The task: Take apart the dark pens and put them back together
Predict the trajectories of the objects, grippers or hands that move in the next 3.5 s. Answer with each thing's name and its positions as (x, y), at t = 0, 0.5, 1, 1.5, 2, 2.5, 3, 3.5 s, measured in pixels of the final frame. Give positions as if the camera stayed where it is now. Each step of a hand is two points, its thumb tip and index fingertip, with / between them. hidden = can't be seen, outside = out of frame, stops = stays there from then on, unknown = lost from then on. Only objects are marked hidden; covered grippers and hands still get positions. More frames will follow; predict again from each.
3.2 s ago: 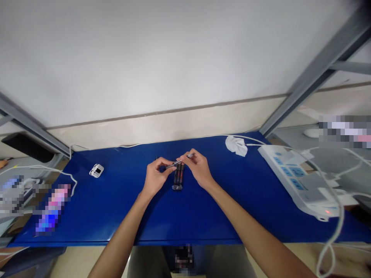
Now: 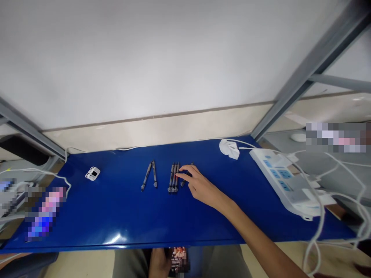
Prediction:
dark gray pen: (147, 176) (147, 176) (149, 162) (183, 156) (174, 162) (172, 163) (171, 164) (169, 162)
left hand: (172, 247)/(171, 238) (167, 247)/(168, 242) (169, 255)/(169, 254) (184, 273)/(184, 272) (172, 162)/(174, 156) (168, 163)/(165, 159) (172, 166)/(171, 159) (170, 162)/(168, 165)
right hand: (192, 181)/(174, 176) (138, 178)/(153, 179) (150, 168)/(155, 170) (184, 160)/(184, 158) (178, 167)/(178, 169) stops

